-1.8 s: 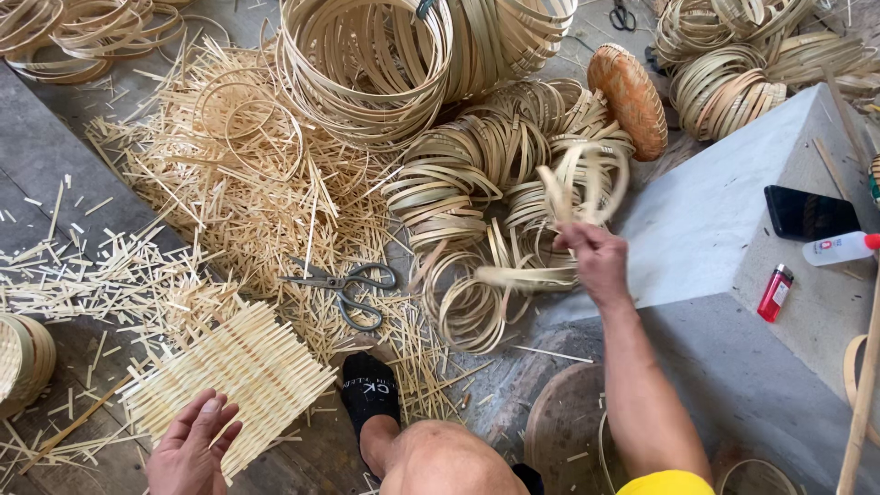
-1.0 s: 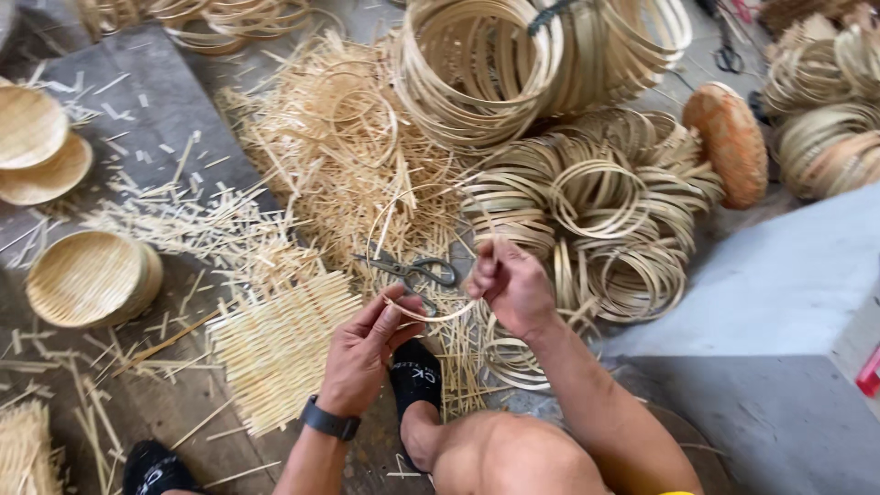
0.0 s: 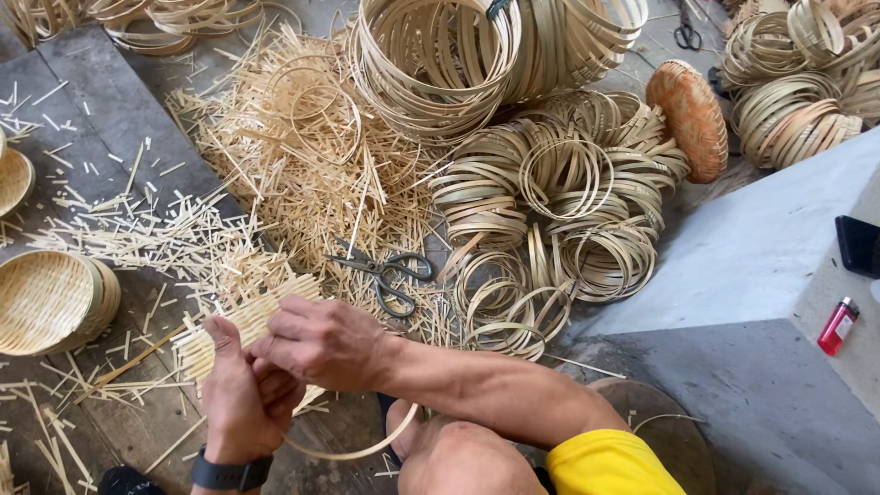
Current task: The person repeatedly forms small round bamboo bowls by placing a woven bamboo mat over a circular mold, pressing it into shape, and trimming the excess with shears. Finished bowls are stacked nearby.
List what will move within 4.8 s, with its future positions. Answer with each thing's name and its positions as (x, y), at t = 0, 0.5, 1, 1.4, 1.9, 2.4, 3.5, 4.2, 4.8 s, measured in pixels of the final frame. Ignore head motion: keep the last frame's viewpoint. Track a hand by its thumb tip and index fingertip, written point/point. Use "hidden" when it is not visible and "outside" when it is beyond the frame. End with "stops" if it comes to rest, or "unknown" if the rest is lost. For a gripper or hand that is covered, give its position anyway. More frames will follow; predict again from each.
thin bamboo ring: (338, 396) (261, 352) (266, 351) (270, 345) (268, 350) (282, 362) (293, 360) (288, 364) (286, 358)
woven bamboo mat shaped into a bowl: (254, 337) (254, 337) (254, 337) (254, 337) (254, 337) (254, 337) (254, 337) (254, 337) (259, 355)
left hand: (206, 322)/(246, 381) (145, 342)/(177, 344) (170, 329)/(178, 362) (172, 342)/(193, 351) (184, 360)/(200, 363) (228, 380)/(227, 380) (248, 384)/(240, 380) (239, 382)/(235, 383) (261, 330)/(261, 328)
right hand: (269, 357)/(262, 345) (312, 262)/(306, 293) (299, 264)/(311, 306) (309, 286)/(302, 307) (311, 309)/(306, 324) (318, 329)/(317, 316) (328, 330)/(327, 320) (323, 333)/(325, 323) (278, 419)/(254, 378)

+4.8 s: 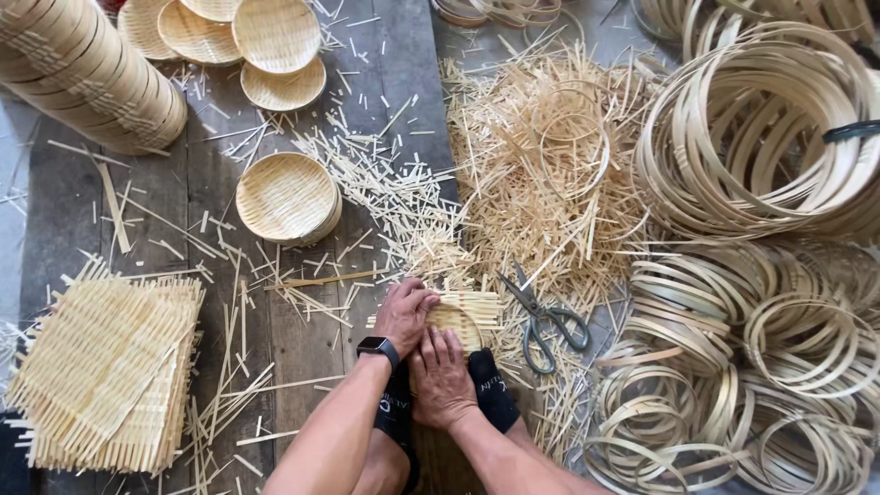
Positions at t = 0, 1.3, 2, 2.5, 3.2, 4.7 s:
woven bamboo mat shaped into a bowl: (443, 338) (442, 337) (480, 338) (462, 373) (448, 343) (459, 340)
metal shears: (542, 319) (542, 319) (542, 319) (544, 317) (536, 340) (500, 346)
left hand: (434, 302)/(431, 298) (437, 294)/(431, 303) (460, 315)/(445, 302) (411, 388)/(407, 357) (436, 376)/(451, 329) (436, 377)/(450, 323)
right hand: (411, 391)/(413, 344) (454, 290)/(452, 319) (583, 296)/(592, 300) (544, 360)/(568, 330) (523, 366)/(528, 378) (517, 354)/(531, 344)

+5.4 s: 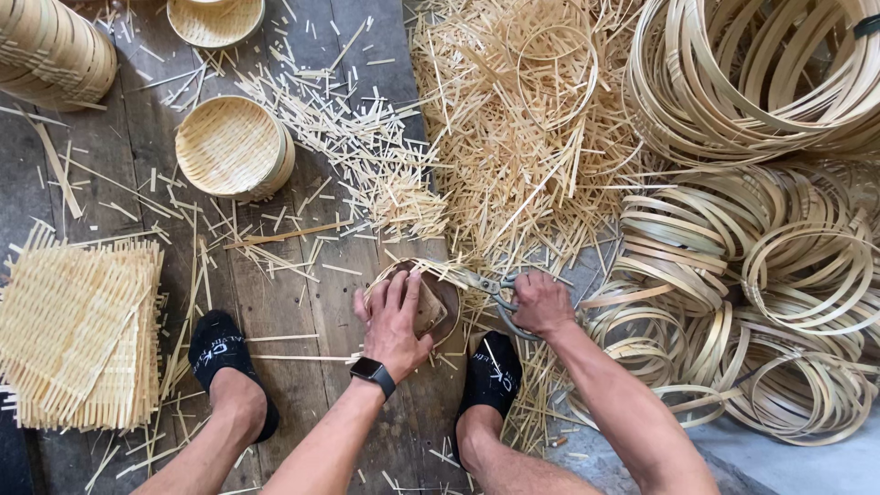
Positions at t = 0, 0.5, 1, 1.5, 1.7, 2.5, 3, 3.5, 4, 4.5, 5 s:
metal shears: (492, 290) (495, 288) (489, 288) (482, 290) (492, 291) (489, 289) (491, 290) (505, 281) (523, 274) stops
left hand: (427, 341)/(415, 271) (442, 327)/(392, 278) (427, 337)/(424, 274) (420, 344)/(444, 290) (434, 334)/(408, 277) (427, 345)/(431, 289) (436, 335)/(429, 280) (421, 343)/(439, 291) (429, 274)/(424, 269) (400, 259)/(394, 253) (379, 305)/(369, 301)
right hand: (518, 293)/(521, 290) (516, 294)/(523, 290) (504, 300)/(519, 283) (497, 301)/(511, 284) (514, 295)/(518, 289) (515, 289)/(518, 289) (515, 296)/(522, 291) (521, 293)/(531, 295) (469, 306)/(479, 292) (452, 307)/(457, 305) (453, 316)/(453, 315)

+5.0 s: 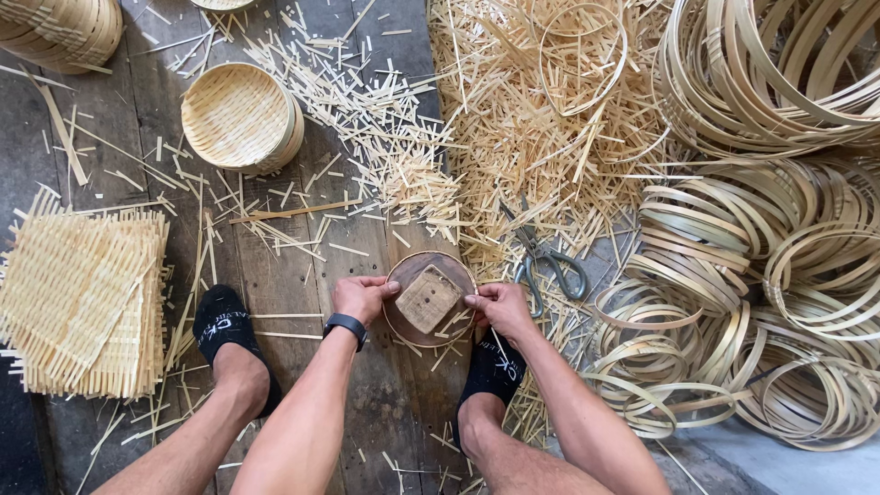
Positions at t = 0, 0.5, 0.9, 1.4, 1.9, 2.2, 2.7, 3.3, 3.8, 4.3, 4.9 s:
woven bamboo mat shaped into a bowl: (429, 298) (420, 280) (426, 285) (405, 283) (375, 275) (299, 163) (228, 97) (232, 103) (232, 103) (225, 96) (236, 86)
round wooden mold with block handle: (429, 298) (420, 280) (445, 291) (460, 300) (470, 320) (464, 323) (474, 317) (429, 286) (414, 270) stops
short stack of bamboo bowls: (242, 118) (242, 118) (242, 118) (242, 118) (242, 118) (242, 118) (242, 118) (242, 118) (242, 118) (238, 104) (245, 94)
left hand: (393, 285)/(383, 279) (405, 305)/(411, 304) (410, 291)/(404, 268) (369, 246)/(381, 256) (395, 327)/(401, 295) (299, 219)/(316, 205) (255, 154)/(264, 140) (389, 271)/(403, 278) (224, 181)/(216, 177) (172, 109)/(184, 111) (186, 100)/(184, 98)
right hand: (468, 299)/(468, 298) (455, 299)/(457, 305) (446, 297)/(468, 269) (475, 306)/(467, 276) (493, 328)/(482, 299) (492, 331)/(483, 301) (500, 321)/(488, 294) (468, 279)/(439, 266) (455, 241)/(462, 219) (242, 74)/(285, 64) (272, 66)/(276, 66)

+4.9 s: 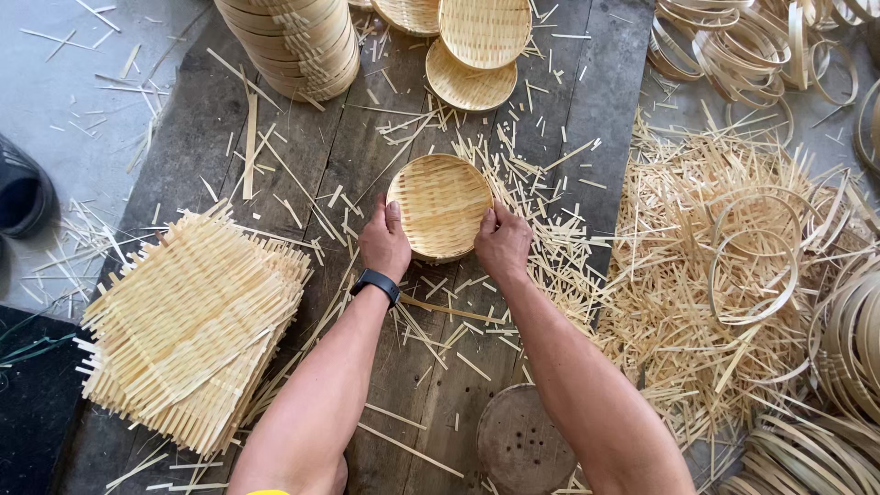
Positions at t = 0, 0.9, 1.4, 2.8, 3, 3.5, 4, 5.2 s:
woven bamboo mat shaped into a bowl: (440, 205) (416, 202) stops
short stack of bamboo bowls: (440, 212) (417, 207) stops
square woven bamboo mat: (193, 316) (193, 316) (204, 315) (535, 441) (518, 430) (525, 431) (532, 429) (553, 441)
left hand: (394, 200)/(381, 190) (367, 191)/(359, 192) (287, 341)/(221, 253) (527, 490)/(518, 452) (477, 428)/(465, 411) (486, 433)/(467, 405) (508, 489)/(547, 439) (537, 484)/(548, 436)
right hand: (489, 209)/(486, 206) (469, 209)/(463, 197) (585, 349)/(582, 326) (578, 467)/(578, 449) (573, 466)/(577, 446) (576, 459)/(579, 440) (574, 452)/(579, 435) outside

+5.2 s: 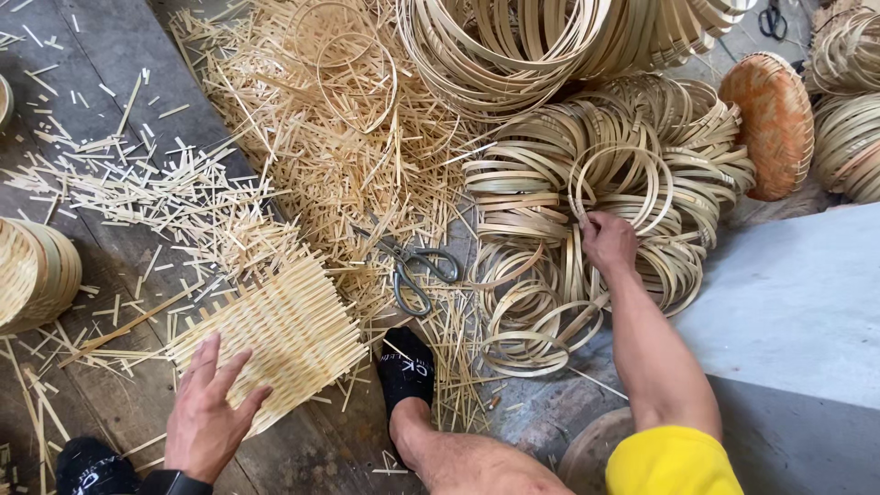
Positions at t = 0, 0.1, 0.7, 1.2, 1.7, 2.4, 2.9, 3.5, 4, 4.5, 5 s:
thin bamboo ring: (620, 190) (609, 204) (439, 337) outside (219, 437) (225, 433) (227, 394) (261, 368) stops
pale bamboo ring: (623, 193) (615, 207) (576, 221) stops
left hand: (269, 390)/(247, 352) (260, 394)/(237, 356) (364, 339)/(357, 298) (150, 361)/(236, 427) (119, 390)/(192, 386) (162, 372)/(159, 399) (160, 366)/(170, 405) (227, 382)/(216, 376) (225, 377)/(216, 371) (232, 378)/(220, 373) (226, 381)/(215, 375)
right hand: (585, 223)/(587, 218) (579, 237)/(585, 236) (472, 282)/(458, 264) (233, 446)/(203, 444) (223, 352)/(226, 317) (261, 312)/(320, 341) (284, 284)/(315, 315) (307, 324)/(310, 313) stops

